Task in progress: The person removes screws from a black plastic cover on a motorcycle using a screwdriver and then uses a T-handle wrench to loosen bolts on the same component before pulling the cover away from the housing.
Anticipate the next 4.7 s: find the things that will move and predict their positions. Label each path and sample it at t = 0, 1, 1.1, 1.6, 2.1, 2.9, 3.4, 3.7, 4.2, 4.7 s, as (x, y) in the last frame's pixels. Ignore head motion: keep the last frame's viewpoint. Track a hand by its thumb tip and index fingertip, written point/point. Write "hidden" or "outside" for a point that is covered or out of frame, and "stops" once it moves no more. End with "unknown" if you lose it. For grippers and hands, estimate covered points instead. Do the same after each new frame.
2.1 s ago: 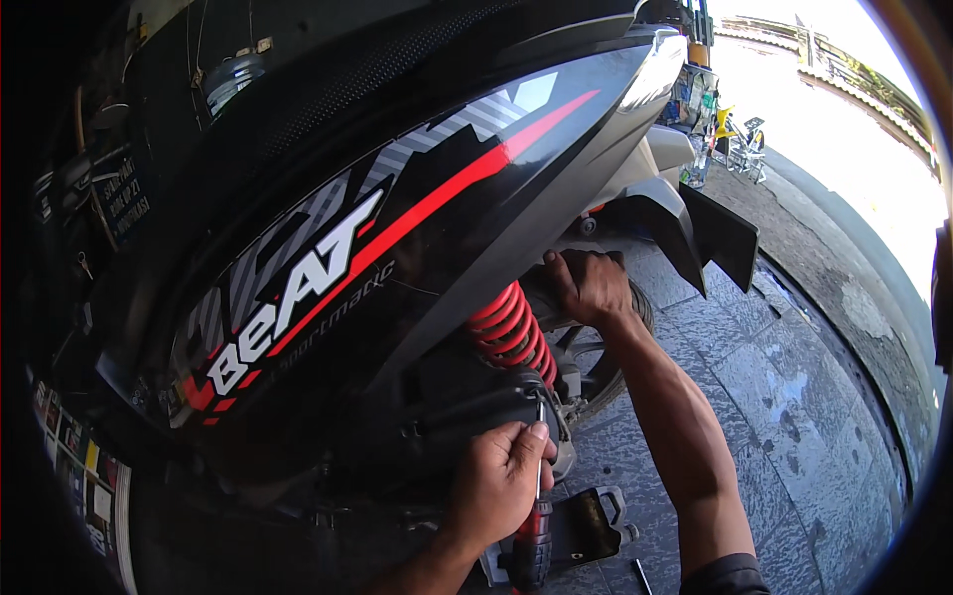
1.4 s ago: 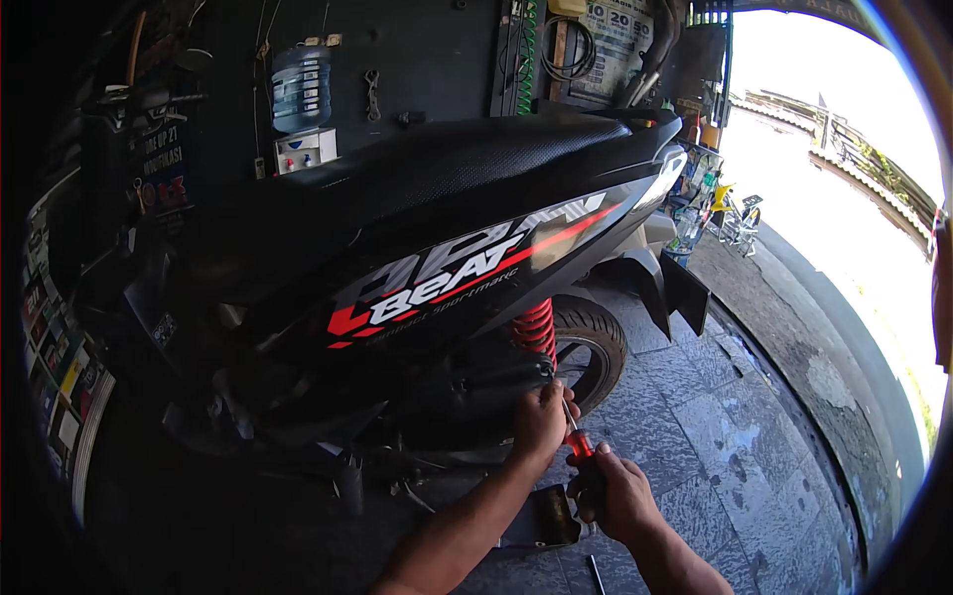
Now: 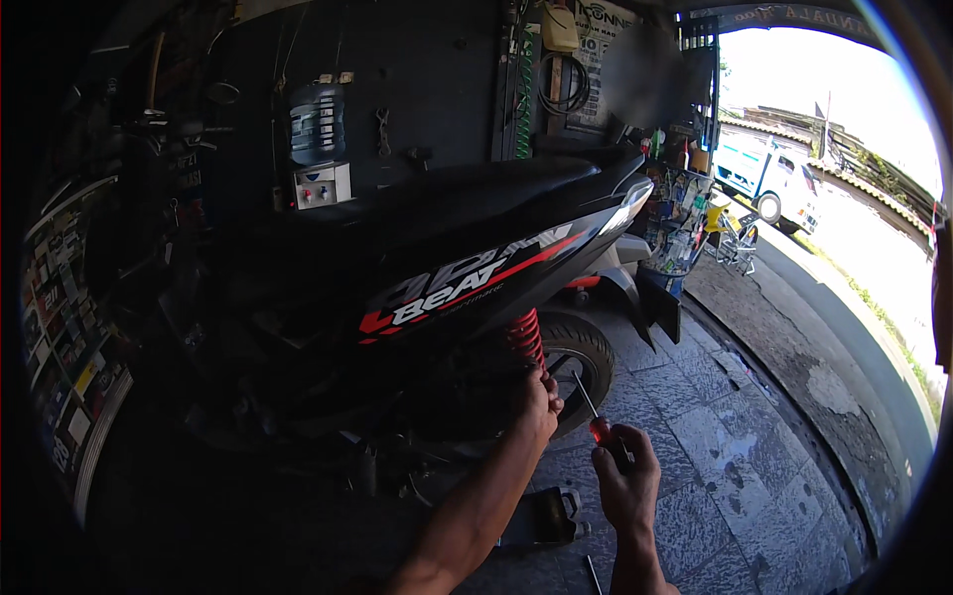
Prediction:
red and black screwdriver: (600, 428) (541, 434) (508, 434) (480, 438) (478, 438) (448, 428) (542, 475) (531, 469) (528, 460) (532, 455)
left hand: (536, 362)/(546, 374) (520, 442)/(523, 455) (489, 409)/(500, 422) (470, 398)/(480, 413) (474, 397)/(475, 416) (454, 380)/(442, 381) (447, 458)/(443, 465) (496, 505)/(485, 508) (515, 443)/(526, 450) (527, 428)/(532, 439)
right hand: (602, 452)/(616, 430) (546, 450)/(552, 434) (512, 450)/(521, 434) (483, 457)/(495, 443) (491, 446)/(482, 444) (457, 432)/(444, 447) (526, 477)/(534, 471) (528, 476)/(541, 461) (534, 470)/(539, 455) (548, 464)/(537, 457)

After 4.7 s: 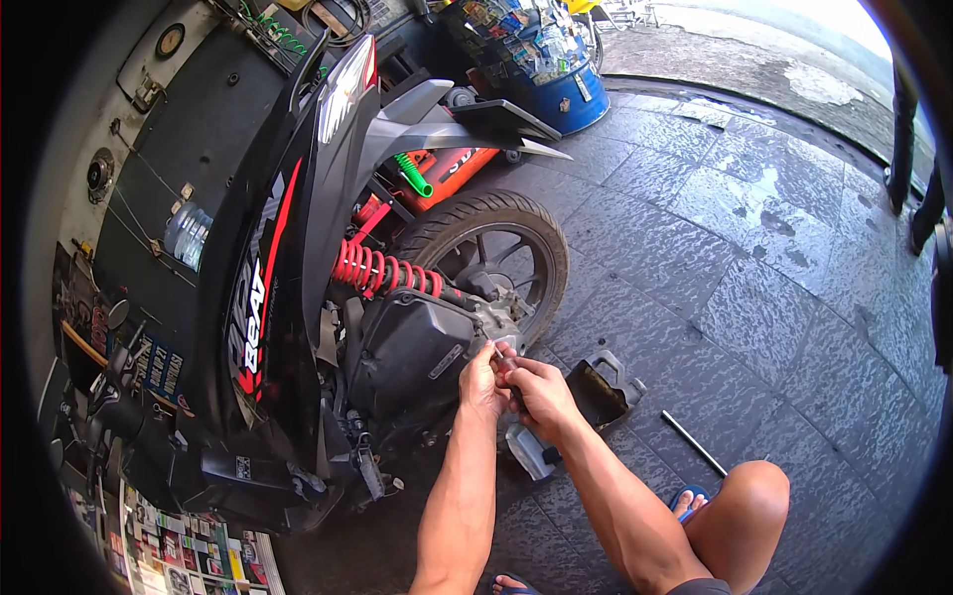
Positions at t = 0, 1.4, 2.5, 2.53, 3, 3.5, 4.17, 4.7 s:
red and black screwdriver: (505, 366) (525, 367) (507, 361) (503, 362) (507, 360) (512, 347) (515, 361) (522, 365)
right hand: (514, 371)/(503, 369) (532, 370)/(516, 383) (511, 380)/(519, 365) (506, 385)/(524, 359) (520, 373)/(523, 367) (525, 368)/(518, 372) (535, 374)/(541, 363) (535, 381)/(538, 365)

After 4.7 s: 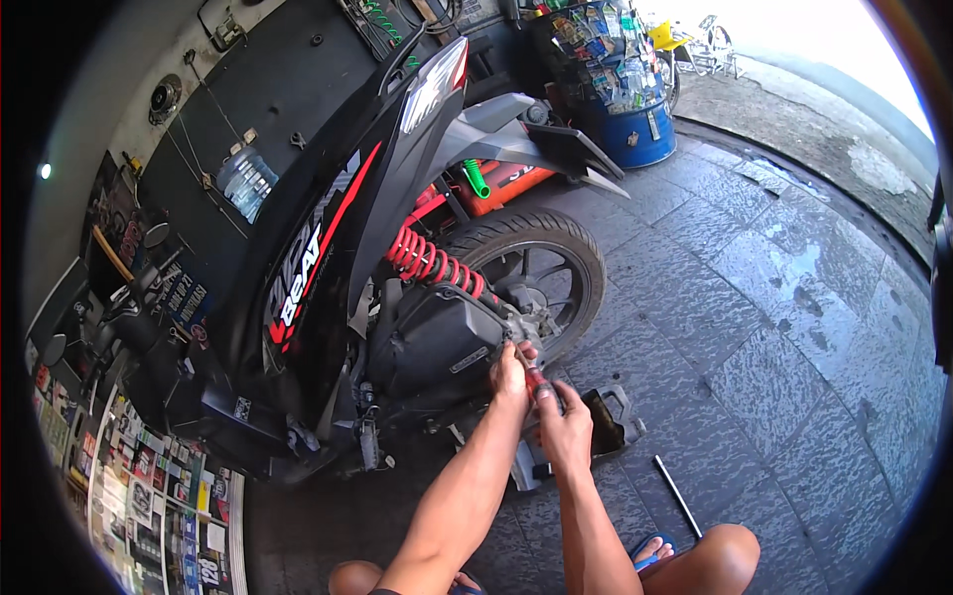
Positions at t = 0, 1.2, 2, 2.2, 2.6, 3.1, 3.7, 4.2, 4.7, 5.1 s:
red and black screwdriver: (535, 379) (586, 385) (425, 417) (429, 409) (433, 412) (432, 416) (427, 420) (446, 427) (461, 421) (459, 424)
left hand: (511, 336)/(527, 344) (536, 357)/(538, 366) (406, 381)/(415, 378) (411, 377)/(422, 377) (416, 374)/(425, 379) (417, 374)/(425, 381) (419, 374)/(431, 383) (437, 382)/(451, 388) (446, 382)/(463, 386) (447, 385)/(463, 386)
right hand: (543, 397)/(550, 384) (598, 400)/(603, 376) (445, 432)/(454, 419) (446, 424)/(458, 410) (447, 426)/(460, 411) (443, 428)/(457, 415) (451, 413)/(441, 404) (470, 426)/(447, 427) (462, 432)/(483, 417) (457, 441)/(463, 429)

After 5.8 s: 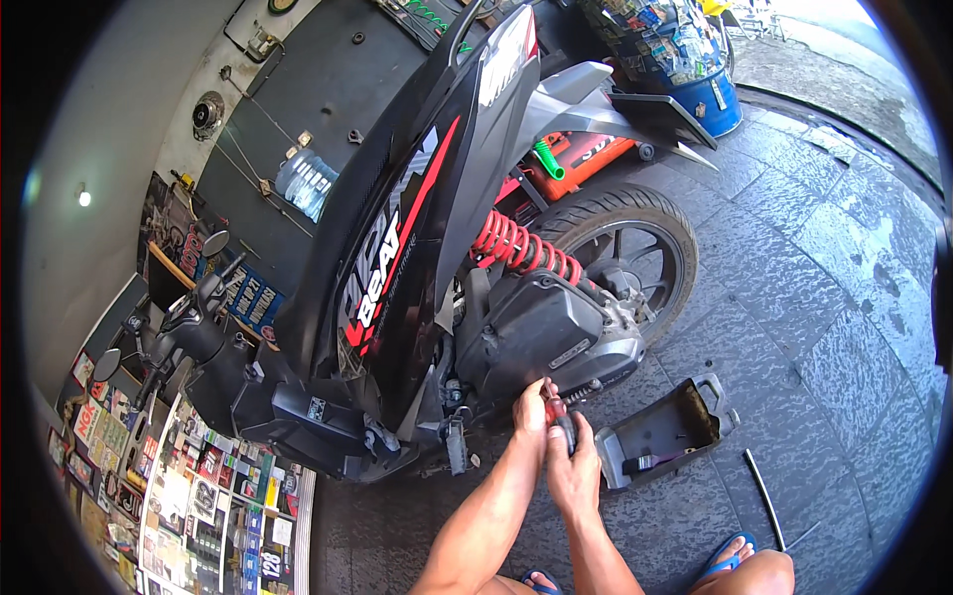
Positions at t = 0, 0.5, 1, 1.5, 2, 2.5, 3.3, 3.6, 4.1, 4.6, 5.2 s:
red and black screwdriver: (557, 414) (566, 417) (571, 413) (556, 418) (560, 416) (558, 415) (643, 437) (546, 458) (491, 448) (481, 429) (481, 434)
left hand: (542, 376)/(549, 380) (548, 376)/(560, 376) (551, 373)/(566, 373) (542, 373)/(551, 379) (543, 371)/(555, 376) (544, 370)/(552, 375) (614, 428)/(620, 436) (579, 440)/(582, 442) (475, 424)/(485, 429) (476, 408)/(487, 422) (470, 406)/(481, 428)
right hand: (563, 430)/(575, 420) (586, 421)/(563, 431) (574, 426)/(570, 428) (554, 429)/(574, 418) (570, 421)/(566, 428) (556, 424)/(571, 417) (647, 447)/(655, 430) (554, 468)/(557, 456) (487, 459)/(499, 450) (474, 433)/(484, 428) (487, 423)/(475, 427)

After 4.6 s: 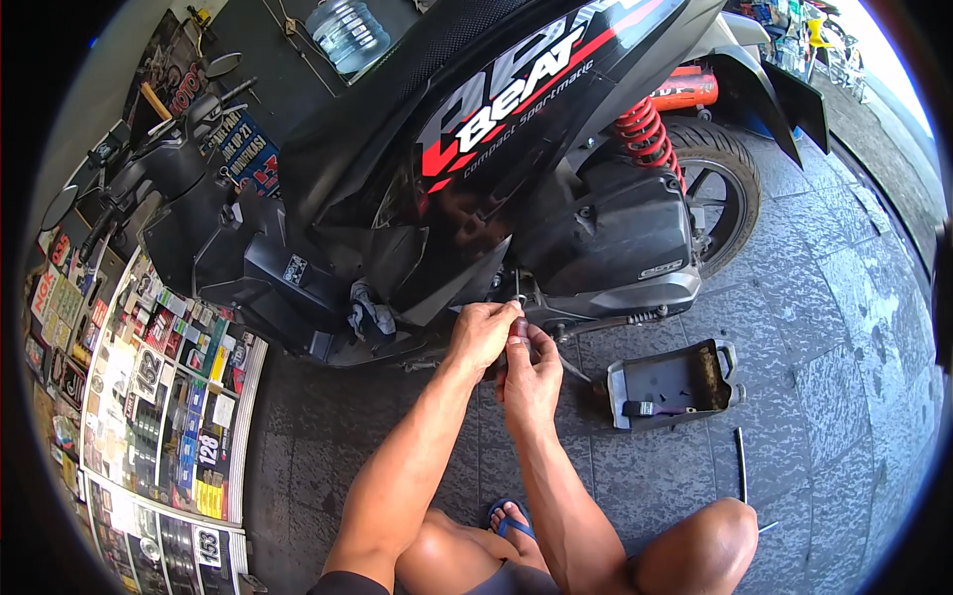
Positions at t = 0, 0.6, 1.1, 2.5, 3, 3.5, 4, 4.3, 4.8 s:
red and black screwdriver: (520, 329) (522, 336) (511, 338) (487, 352) (499, 349) (505, 348) (493, 353) stops
left hand: (518, 303)/(523, 322) (516, 298)/(518, 328) (493, 342)/(507, 359) (470, 354)/(505, 372) (474, 359)/(519, 376) (475, 359)/(518, 375) (468, 358)/(505, 372) (476, 359)/(517, 371) (470, 360)/(515, 378)
right hand: (519, 332)/(521, 328) (535, 324)/(519, 325) (522, 321)/(502, 331) (484, 312)/(472, 328) (509, 318)/(497, 333) (507, 314)/(500, 328) (485, 319)/(494, 333) (495, 305)/(486, 320) (492, 306)/(485, 316)

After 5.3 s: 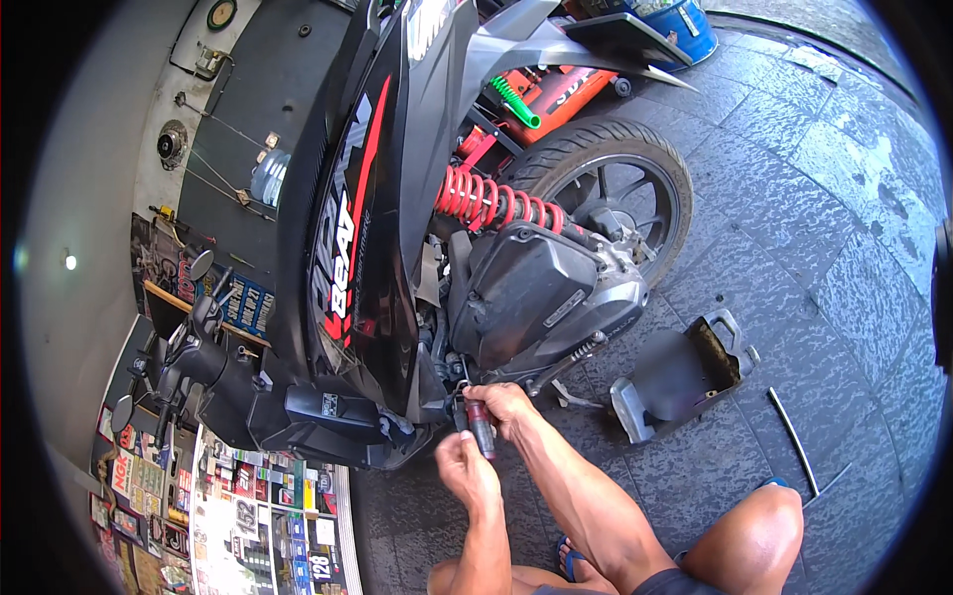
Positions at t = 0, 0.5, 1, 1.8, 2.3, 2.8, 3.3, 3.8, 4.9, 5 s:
red and black screwdriver: (478, 421) (474, 437) (518, 442) (580, 381) (807, 383) (812, 398) (889, 372) hidden hidden hidden
black plastic air filter cover: (526, 293) (526, 293) (526, 293) (534, 316) (789, 327) (806, 339) (837, 347) (861, 408) stops
left hand: (458, 433)/(471, 438) (452, 362)/(455, 362) (463, 355)/(463, 361) (458, 362)/(473, 365) (466, 364)/(475, 367) (465, 360)/(471, 362) (465, 358)/(470, 358) (457, 361)/(462, 360) (680, 409)/(668, 399) (681, 442)/(673, 432)
right hand: (462, 391)/(465, 401) (460, 396)/(460, 399) (504, 415)/(504, 421) (570, 287)/(634, 286) (839, 315)/(825, 329) (848, 332)/(835, 350) (871, 291)/(875, 311) (881, 344)/(901, 336) (844, 459)/(849, 447) (840, 453)/(844, 444)

